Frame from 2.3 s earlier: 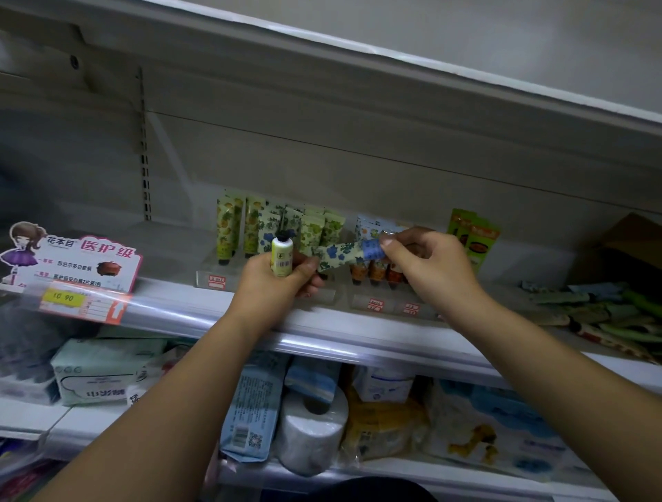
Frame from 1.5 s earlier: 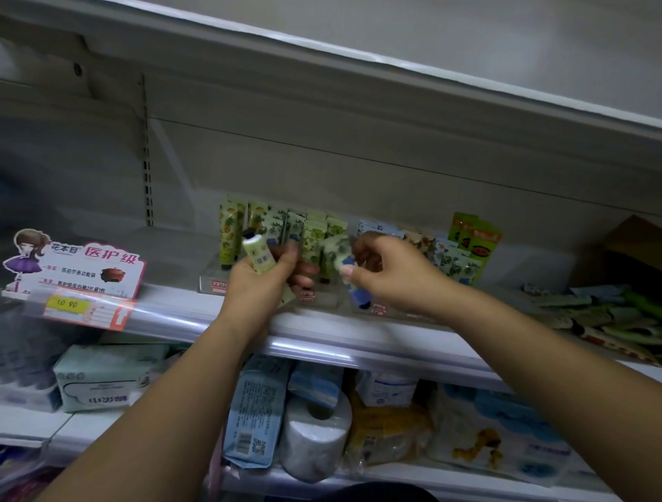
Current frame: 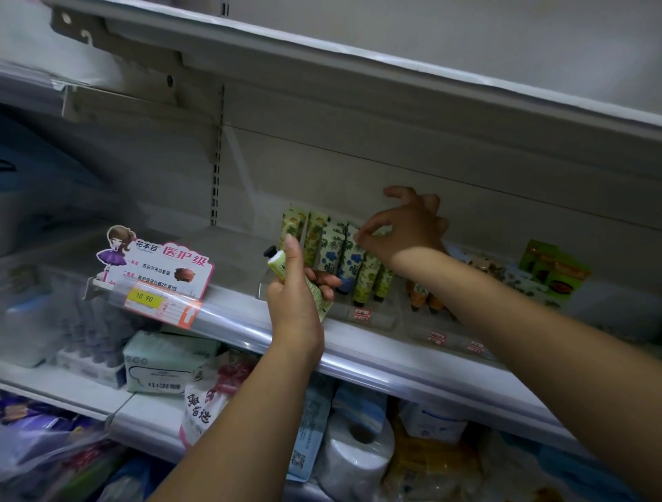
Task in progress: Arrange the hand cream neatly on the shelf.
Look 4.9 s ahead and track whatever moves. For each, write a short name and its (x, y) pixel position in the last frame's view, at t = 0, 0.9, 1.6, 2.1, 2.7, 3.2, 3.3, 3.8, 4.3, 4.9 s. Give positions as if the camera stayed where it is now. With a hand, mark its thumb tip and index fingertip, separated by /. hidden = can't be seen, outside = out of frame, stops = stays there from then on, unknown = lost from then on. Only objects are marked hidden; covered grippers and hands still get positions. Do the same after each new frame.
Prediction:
yellow-green patterned hand cream tube: (296, 279) (313, 287) (343, 296) (382, 285) (392, 303) (316, 281) (313, 271) (308, 233) (309, 235) (309, 247)
left hand: (292, 235)/(312, 273) (298, 235)/(329, 266) (317, 236)/(355, 278) (333, 252)/(345, 277) (365, 291)/(357, 296) (258, 226)/(271, 246) (258, 231)/(269, 255) (246, 231)/(263, 256) stops
right hand: (357, 231)/(361, 238) (387, 231)/(384, 230) (366, 312)/(372, 301) (411, 301)/(414, 294) (412, 305)/(408, 305) (333, 248)/(336, 259) (331, 238)/(334, 247) (322, 193)/(328, 202) (319, 205)/(336, 197) (327, 216)/(325, 223)

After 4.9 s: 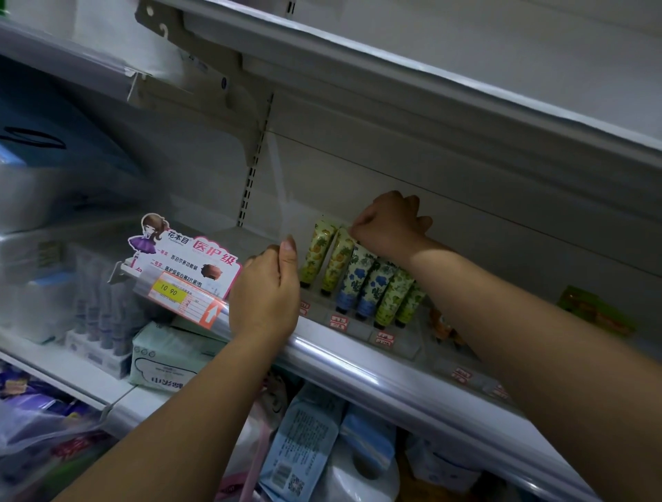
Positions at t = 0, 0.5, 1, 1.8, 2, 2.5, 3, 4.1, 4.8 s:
cream and red fruit-print tube: hidden hidden hidden outside outside outside outside outside (648, 474)
left hand: (286, 238)/(296, 263) (291, 242)/(296, 269) (351, 270)/(331, 277) outside/(638, 435) outside/(647, 437) outside/(648, 459) outside/(640, 455) (660, 472)/(647, 461) (632, 474)/(661, 474)
right hand: (359, 232)/(356, 238) (377, 210)/(370, 210) (484, 300)/(481, 295) outside outside outside outside outside outside

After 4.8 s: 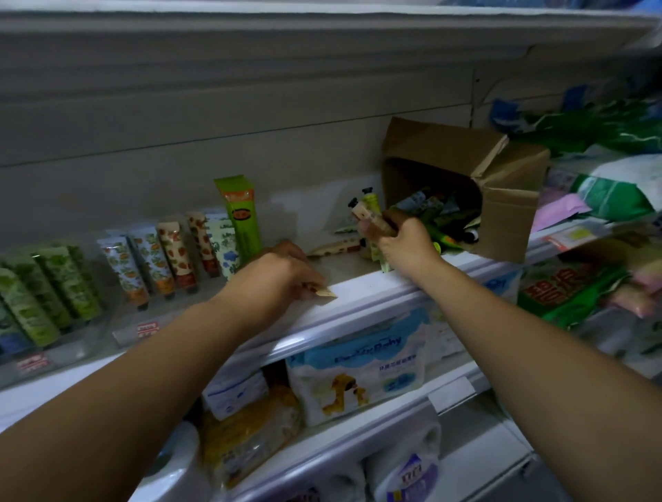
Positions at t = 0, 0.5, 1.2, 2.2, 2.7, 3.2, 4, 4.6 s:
cream and red fruit-print tube: (316, 289) (304, 241) (106, 297) outside outside (9, 308) (59, 303) (61, 301)
cream and red fruit-print tube: (370, 218) (380, 205) (181, 255) (35, 389) (116, 329) (171, 276) (161, 224) (187, 246)
yellow-green patterned hand cream tube: (375, 215) (385, 214) (187, 275) (9, 434) outside (59, 275) (89, 270) (90, 268)
left hand: (312, 296)/(327, 280) (297, 220)/(298, 211) (141, 242)/(164, 266) outside outside/(12, 427) (51, 277)/(28, 275) (86, 283)/(47, 280) (97, 286)/(57, 286)
right hand: (358, 225)/(366, 224) (367, 210)/(376, 211) (185, 215)/(167, 269) (35, 418)/(57, 367) (119, 307)/(123, 328) (182, 251)/(180, 267) (156, 193)/(168, 180) (188, 216)/(189, 215)

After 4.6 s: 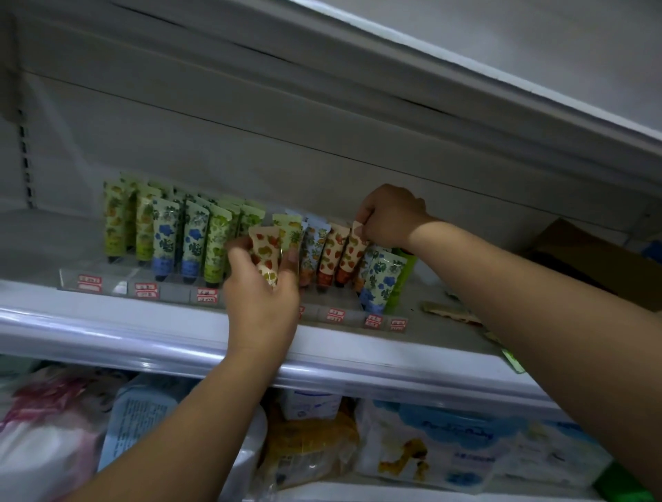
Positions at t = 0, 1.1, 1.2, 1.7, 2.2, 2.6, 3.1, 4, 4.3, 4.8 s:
cream and red fruit-print tube: (267, 259) (301, 273) (300, 273) (289, 265) (289, 266) (297, 269) (243, 240) outside outside outside
yellow-green patterned hand cream tube: (288, 240) (330, 259) (330, 258) (317, 250) (318, 251) (324, 262) (303, 265) (113, 211) (110, 224) (112, 223)
left hand: (288, 258)/(265, 244) (327, 270)/(318, 275) (323, 268)/(314, 276) (315, 258)/(300, 269) (315, 256)/(299, 271) (320, 265)/(302, 281) (270, 223)/(257, 231) outside outside outside/(3, 231)
right hand: (358, 228)/(357, 226) (338, 220)/(339, 225) (343, 215)/(348, 224) (372, 235)/(390, 238) (384, 229)/(388, 236) (329, 232)/(336, 229) (301, 225)/(315, 230) (101, 154)/(124, 168) (87, 172)/(113, 186) (88, 159)/(114, 177)

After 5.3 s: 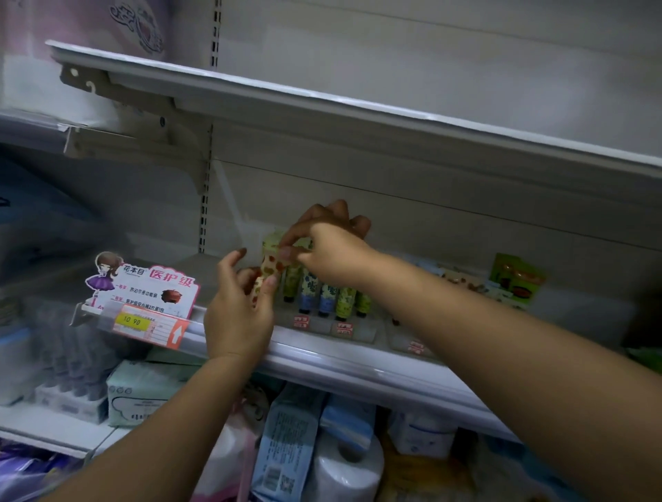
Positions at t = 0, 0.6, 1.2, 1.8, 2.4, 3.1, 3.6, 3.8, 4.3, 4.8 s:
cream and red fruit-print tube: (268, 274) (393, 308) (462, 295) (447, 306) stops
pair of cream and red fruit-print tubes: (565, 366) (565, 366) (565, 366) (565, 366) (565, 366) (565, 366) (565, 366) (565, 366) (534, 359) (527, 357)
large bright green tube: hidden hidden hidden hidden outside outside outside outside (652, 393) (646, 396)
small green leaf-print tube: outside outside outside outside outside outside outside outside (610, 410) (610, 410)
left hand: (271, 276)/(242, 250) (365, 290)/(355, 302) (397, 286)/(385, 320) (406, 294)/(392, 334) (431, 301)/(420, 325) (654, 372)/(613, 379) (610, 364)/(576, 342) (614, 363)/(578, 345) (610, 356)/(571, 343) (636, 375)/(575, 352)
right hand: (282, 245)/(280, 248) (405, 274)/(412, 281) (476, 263)/(481, 269) (453, 274)/(461, 283) (546, 293)/(549, 284) outside outside outside outside/(645, 379) outside

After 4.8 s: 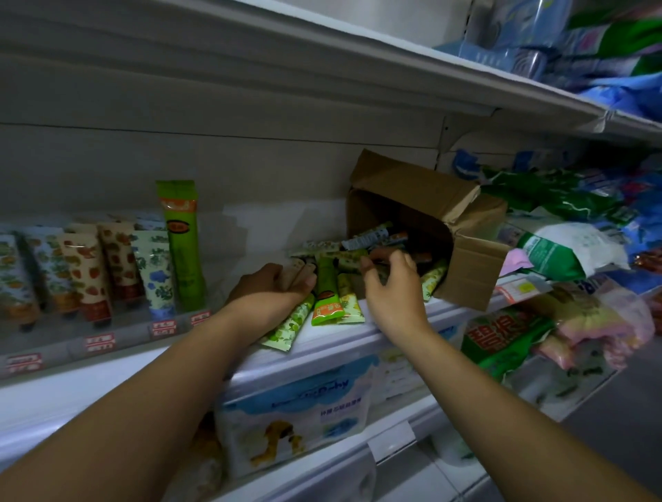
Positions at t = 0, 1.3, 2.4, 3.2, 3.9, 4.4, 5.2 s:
pair of cream and red fruit-print tubes: (296, 275) (267, 275) (220, 309) outside outside outside hidden
large bright green tube: (327, 290) (327, 290) (329, 291) outside outside outside outside
yellow-green patterned hand cream tube: (349, 301) (349, 301) (345, 275) (3, 429) outside outside outside
left hand: (317, 273)/(286, 266) (269, 270)/(282, 271) (207, 296)/(228, 305) outside unknown
right hand: (369, 267)/(375, 265) (355, 268)/(371, 271) (322, 292)/(344, 282) outside/(34, 412) unknown

